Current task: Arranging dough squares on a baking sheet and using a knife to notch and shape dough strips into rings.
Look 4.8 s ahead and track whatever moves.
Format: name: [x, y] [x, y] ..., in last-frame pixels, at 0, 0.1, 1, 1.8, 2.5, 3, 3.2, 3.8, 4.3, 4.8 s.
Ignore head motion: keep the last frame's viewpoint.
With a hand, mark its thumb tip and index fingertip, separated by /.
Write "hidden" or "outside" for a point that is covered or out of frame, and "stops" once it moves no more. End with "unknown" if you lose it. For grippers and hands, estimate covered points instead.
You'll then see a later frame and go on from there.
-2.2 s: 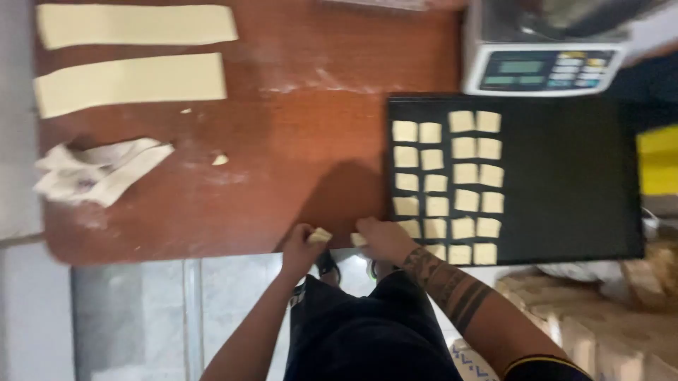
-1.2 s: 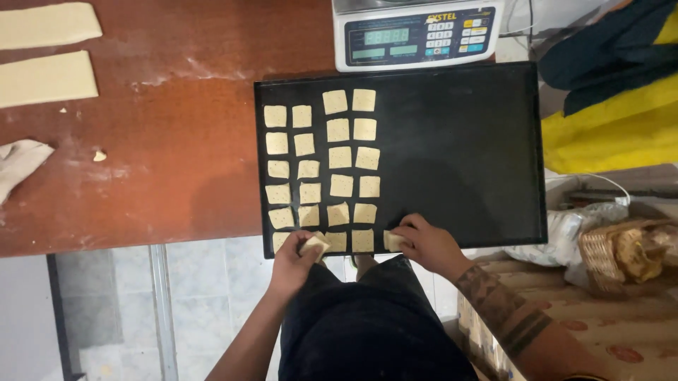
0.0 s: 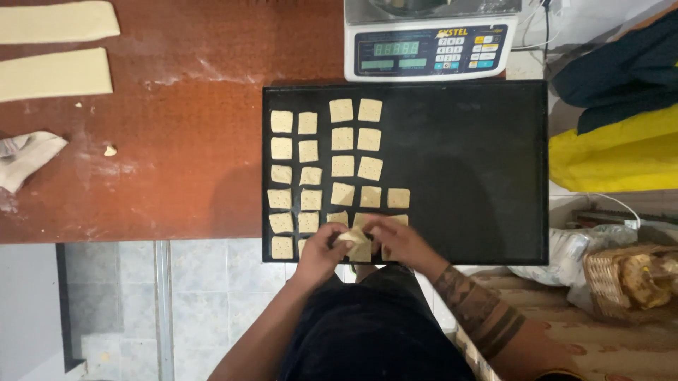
stack of two dough squares: [353, 237] [359, 235] [349, 228] [403, 150] hidden hidden hidden hidden [386, 160] [386, 160]
long dough strip: [55, 74] [55, 74] [55, 74] [55, 74] [55, 74] [55, 74] [57, 75] outside [133, 191] [182, 191]
left hand: [352, 243]/[347, 230] [363, 242]/[357, 230] [348, 229]/[348, 216] [258, 290]/[256, 278] [127, 335]/[131, 329] unknown
right hand: [375, 230]/[365, 217] [371, 234]/[362, 217] [369, 222]/[369, 217] [404, 153]/[415, 138] [164, 200]/[175, 184] [96, 83]/[120, 77] [68, 62]/[104, 72] outside [76, 182]/[92, 165] [147, 190]/[145, 166]

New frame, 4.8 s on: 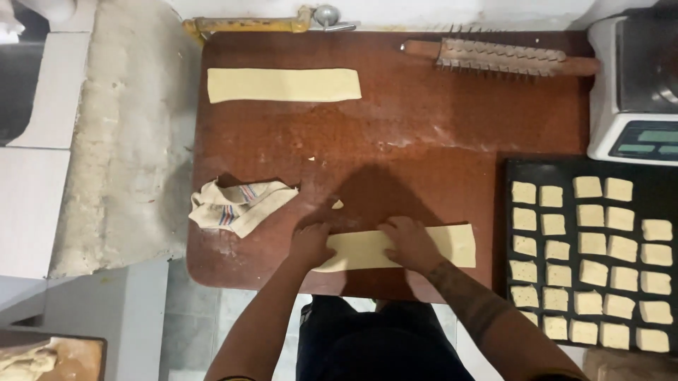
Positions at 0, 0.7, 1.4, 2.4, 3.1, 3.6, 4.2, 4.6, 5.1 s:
long dough strip: [390, 249] [387, 252] [387, 266] [391, 261] [392, 260] [392, 256] [389, 258] stops
left hand: [334, 251]/[332, 232] [331, 257]/[332, 249] [326, 276]/[329, 272] [347, 262]/[348, 243] [385, 287]/[394, 263] [392, 259]/[388, 242] [416, 265]/[414, 239] [436, 265]/[437, 235] [433, 260]/[429, 239]
right hand: [385, 250]/[380, 225] [413, 249]/[410, 231] [438, 279]/[429, 260] [354, 258]/[356, 246] [409, 267]/[411, 263] [421, 263]/[424, 252] [446, 281]/[454, 262] [455, 242]/[456, 234] [436, 221]/[451, 217]

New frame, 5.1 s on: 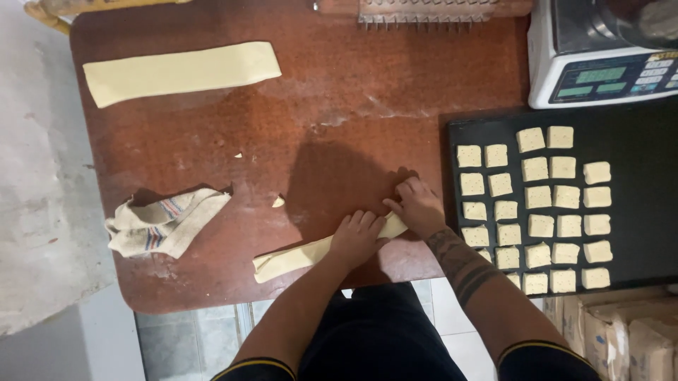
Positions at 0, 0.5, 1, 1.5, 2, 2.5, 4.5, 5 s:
long dough strip: [339, 246] [343, 243] [346, 240] [347, 241] [338, 242] [338, 240] [376, 134] [376, 134]
left hand: [387, 241]/[381, 220] [389, 245]/[386, 218] [364, 262]/[358, 226] [318, 270]/[320, 237] [281, 255]/[270, 251] [321, 261]/[320, 233] [255, 143]/[245, 144] [114, 354]/[111, 351]
right hand: [386, 200]/[401, 193] [381, 196]/[390, 180] [362, 209]/[369, 184] [360, 208]/[371, 181] [364, 216]/[371, 190] [322, 233]/[321, 207] unknown

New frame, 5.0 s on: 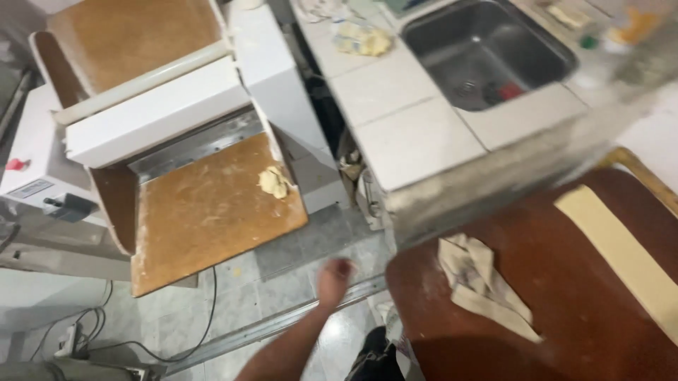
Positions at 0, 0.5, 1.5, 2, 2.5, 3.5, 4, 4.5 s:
long dough strip: [627, 257] [627, 257] [627, 257] [627, 257] [645, 241] [484, 371] [473, 368] [453, 364]
striped cream cloth: [480, 284] [480, 284] outside outside stops
left hand: [348, 267]/[348, 262] [267, 172]/[265, 180] outside [502, 347]/[526, 334] unknown

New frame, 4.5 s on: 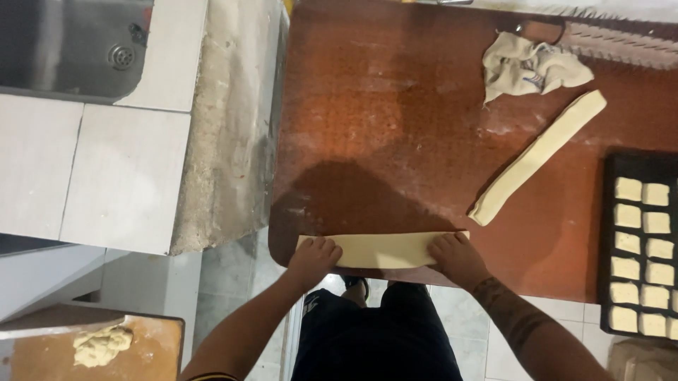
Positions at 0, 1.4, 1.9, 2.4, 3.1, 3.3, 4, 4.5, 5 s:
left hand: [336, 259]/[334, 250] [388, 265]/[383, 246] [393, 256]/[383, 239] [415, 252]/[408, 230] [422, 247]/[425, 234] [422, 240]/[416, 234] [410, 251]/[416, 226] [330, 248]/[320, 240] [342, 236]/[342, 215]
right hand: [429, 264]/[429, 246] [404, 263]/[406, 253] [408, 256]/[412, 246] [441, 259]/[439, 244] [436, 233]/[446, 229] [438, 227]/[450, 228] [417, 220]/[424, 197] [412, 220]/[418, 195] [385, 221]/[393, 198]

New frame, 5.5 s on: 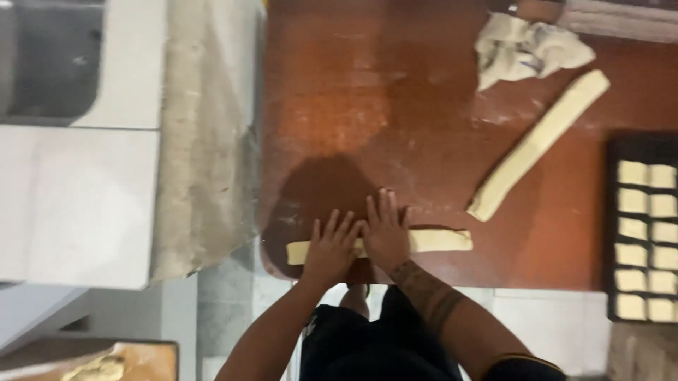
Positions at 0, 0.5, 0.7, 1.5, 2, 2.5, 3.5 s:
long dough strip: [537, 143] [537, 143] [537, 143] [537, 143] [537, 143] [537, 143] [543, 167]
long dough strip: [379, 246] [381, 246] [381, 243] [395, 250] [405, 217] [413, 233] [460, 249]
left hand: [360, 251]/[360, 223] [390, 263]/[395, 233] [383, 262]/[388, 232] [346, 284]/[337, 273] [386, 233]/[390, 216] [351, 227]/[361, 207] [520, 224]/[505, 166]
right hand: [362, 223]/[367, 198] [410, 226]/[435, 191] [425, 217]/[442, 185] [449, 225]/[442, 211] [399, 215]/[406, 194] [475, 257]/[468, 236] [659, 168]/[656, 149]

